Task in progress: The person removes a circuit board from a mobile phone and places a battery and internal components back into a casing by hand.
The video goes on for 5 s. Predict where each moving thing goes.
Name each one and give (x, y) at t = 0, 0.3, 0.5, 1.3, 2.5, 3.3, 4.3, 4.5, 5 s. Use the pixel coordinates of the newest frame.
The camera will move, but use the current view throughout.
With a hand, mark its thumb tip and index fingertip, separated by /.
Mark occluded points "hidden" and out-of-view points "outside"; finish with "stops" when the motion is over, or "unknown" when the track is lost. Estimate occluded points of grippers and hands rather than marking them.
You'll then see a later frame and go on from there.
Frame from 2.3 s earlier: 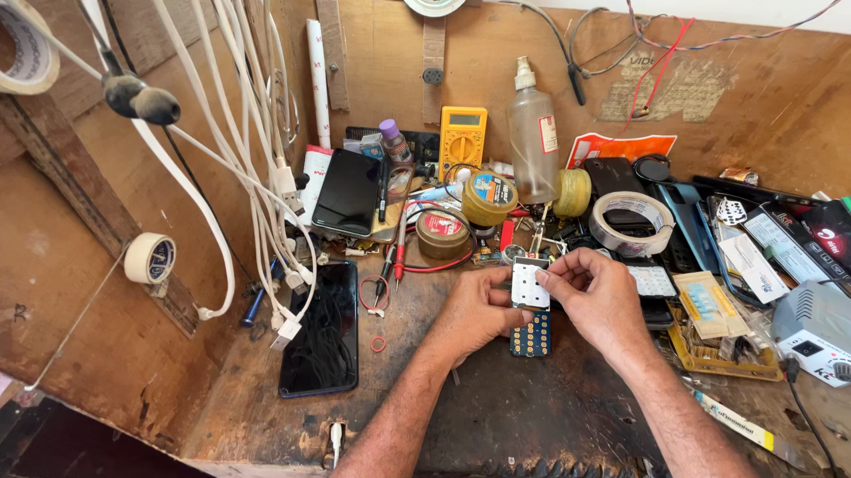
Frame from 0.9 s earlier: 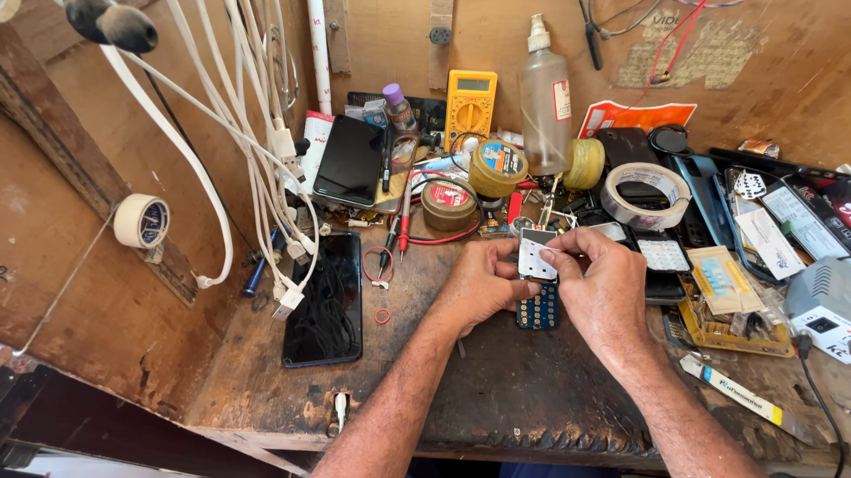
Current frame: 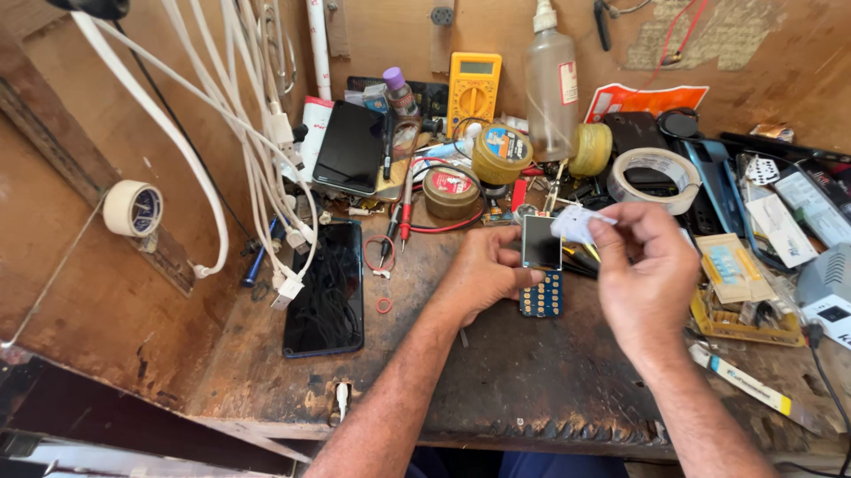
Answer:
white keypad dome sheet: (580, 223) (585, 255) (577, 261) (549, 268) (543, 262) stops
blue phone circuit board with screen: (540, 268) (532, 249) (530, 243) (540, 238) stops
left hand: (540, 278)/(547, 235) (532, 257)/(528, 237) (535, 256)/(532, 229) (527, 262)/(543, 224) (532, 257)/(546, 230) (518, 267)/(541, 230) (538, 267)/(544, 231) stops
right hand: (596, 224)/(603, 217) (593, 258)/(608, 229) (584, 263)/(587, 252) (565, 267)/(568, 256) (554, 256)/(556, 248) stops

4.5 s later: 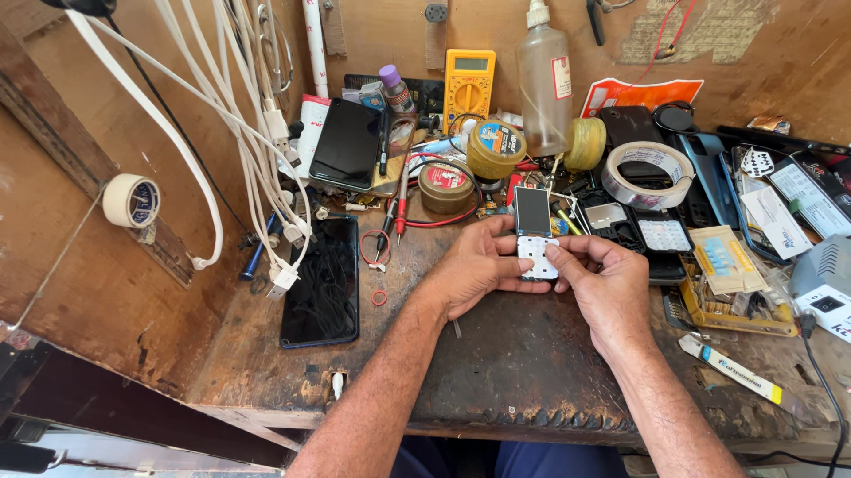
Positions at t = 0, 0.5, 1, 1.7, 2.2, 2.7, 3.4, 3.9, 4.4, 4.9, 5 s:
blue phone circuit board with screen: (535, 234) (534, 234) (534, 234) (534, 234) (533, 233) (534, 231) (535, 230) (535, 230) (536, 225) (547, 223) (549, 222)
left hand: (530, 260)/(537, 222) (528, 261)/(536, 223) (526, 266)/(542, 228) (526, 268)/(543, 228) (526, 266)/(541, 229) (526, 266)/(540, 225) (526, 263)/(539, 220) (527, 263)/(539, 219) (527, 260)/(537, 215) (512, 215)/(541, 234) (514, 218)/(540, 240)
right hand: (550, 252)/(551, 245) (548, 253)/(549, 244) (545, 250)/(547, 247) (546, 250)/(548, 247) (546, 252)/(552, 243) (548, 250)/(558, 245) (553, 246)/(555, 248) (554, 246)/(557, 249) (562, 243)/(554, 242) stops

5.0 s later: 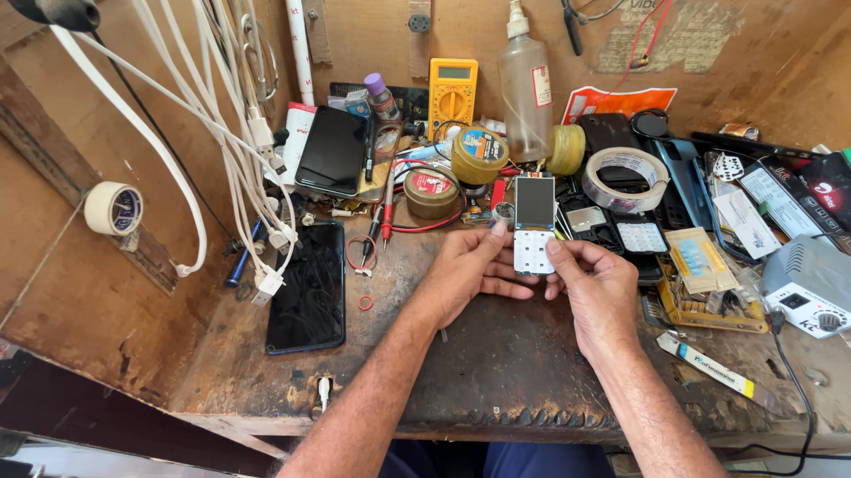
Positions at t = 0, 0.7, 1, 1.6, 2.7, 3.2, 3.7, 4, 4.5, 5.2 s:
blue phone circuit board with screen: (535, 226) (525, 225) (526, 226) (534, 229) (531, 237) (513, 234) (523, 240) (524, 250) (513, 234) (515, 240)
left hand: (500, 222)/(526, 244) (521, 260)/(527, 246) (522, 262)/(528, 246) (526, 266)/(533, 251) (522, 250)/(523, 245) (510, 234)/(514, 218) (516, 247)/(522, 227) (514, 246)/(526, 229) (498, 220)/(513, 211) (502, 223)/(517, 217)
right hand: (551, 246)/(547, 248) (546, 254)/(542, 246) (546, 256)/(543, 247) (556, 243)/(546, 249) (544, 252)/(541, 248) (524, 263)/(531, 249) (524, 264)/(554, 202) (555, 251)/(565, 200) (582, 244)/(582, 239) (661, 238)/(659, 229)

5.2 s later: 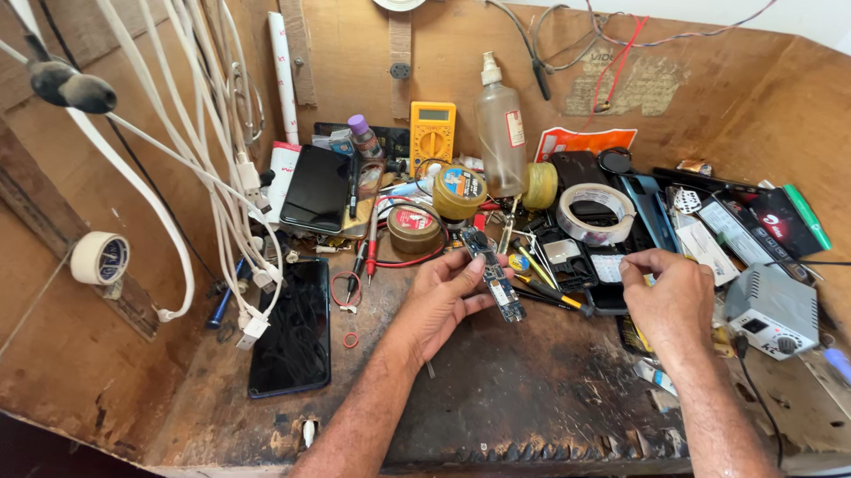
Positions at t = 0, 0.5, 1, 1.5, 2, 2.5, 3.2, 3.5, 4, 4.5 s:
blue phone circuit board with screen: (492, 275) (487, 277) (481, 286) (481, 295) (479, 297) (472, 298) (469, 302) (470, 303) (493, 324) (493, 324)
black phone casing with white label: (566, 259) (566, 259) (566, 259) (562, 258) (563, 259) (563, 258) (555, 251) (539, 247) (535, 251) (541, 270)
left hand: (479, 259)/(494, 252) (472, 261)/(492, 258) (477, 269)/(483, 266) (479, 275)/(479, 263) (479, 276)/(478, 262) (469, 272)/(456, 251) (447, 272)/(438, 255) (449, 273)/(437, 254) (514, 252)/(508, 231) (519, 272)/(516, 244)
right hand: (628, 268)/(626, 259) (567, 271)/(594, 260) (554, 283)/(601, 259) (570, 275)/(596, 272) (581, 277)/(599, 273) (588, 261)/(597, 262) (591, 253)/(597, 256) (574, 260)/(580, 262) (561, 268)/(567, 263) (563, 268)/(551, 272)

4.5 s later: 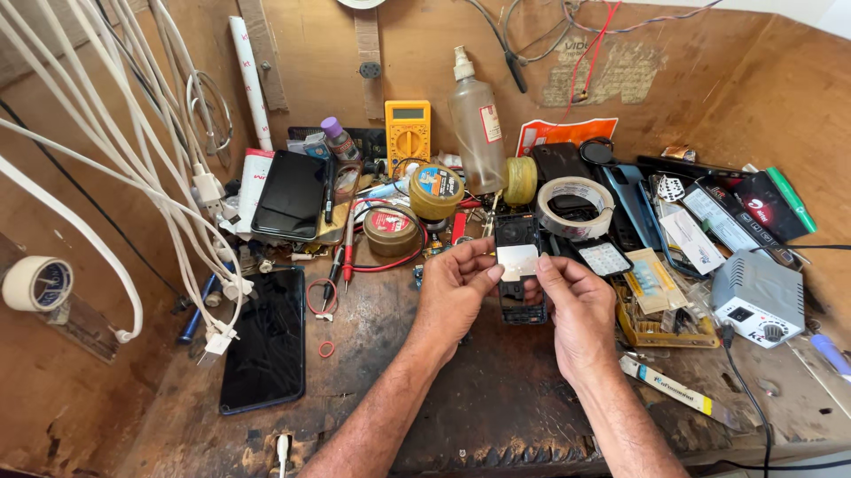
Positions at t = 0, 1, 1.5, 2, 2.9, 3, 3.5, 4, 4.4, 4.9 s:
black phone casing with white label: (519, 267) (513, 254) (510, 265) (523, 260) (507, 254) (500, 254) (495, 254) (490, 257) stops
left hand: (500, 269)/(497, 241) (462, 230)/(505, 232) (480, 245)/(496, 228) (481, 245)/(500, 241) (487, 256)/(486, 235) (480, 251)/(480, 234) (477, 253)/(478, 231) (469, 245)/(469, 232) (465, 247)/(461, 223) (466, 244)/(466, 239)
right hand: (544, 263)/(532, 267) (515, 282)/(525, 276) (545, 264)/(551, 252) (560, 264)/(557, 261) (519, 278)/(541, 252) (498, 293)/(532, 254) (496, 296)/(525, 259) (491, 299)/(522, 262) (489, 300)/(519, 262) (508, 263)/(507, 253)

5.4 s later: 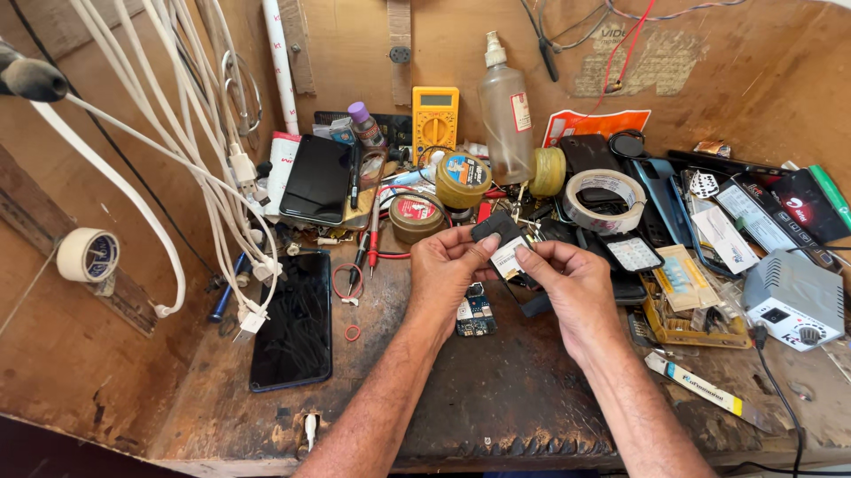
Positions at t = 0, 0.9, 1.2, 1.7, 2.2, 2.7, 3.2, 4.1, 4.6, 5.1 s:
white keypad dome sheet: hidden hidden hidden hidden hidden hidden hidden (540, 273) (529, 271) (508, 279)
blue phone circuit board with screen: (472, 303) (472, 303) (456, 285) (460, 282) (535, 263) (555, 252) (553, 251) (516, 246) (505, 243) (497, 249)
black phone casing with white label: (512, 263) (441, 206) (428, 208) (420, 207) (437, 215) (479, 237) (486, 239) (501, 243) (502, 243) (498, 252)
left hand: (494, 239)/(496, 231) (412, 189)/(422, 177) (398, 190)/(410, 176) (388, 190)/(400, 176) (403, 189)/(422, 182) (458, 210)/(476, 201) (471, 219)/(485, 198) (482, 230)/(486, 187) (485, 233)/(486, 189) (477, 229)/(485, 197)
right hand: (521, 253)/(521, 254) (463, 290)/(499, 287) (440, 301)/(484, 284) (455, 291)/(486, 267) (556, 255)/(540, 262) (595, 242)/(556, 236) (587, 245)/(552, 236) (509, 260)/(525, 228) (499, 256)/(509, 226) (516, 250)/(516, 229)

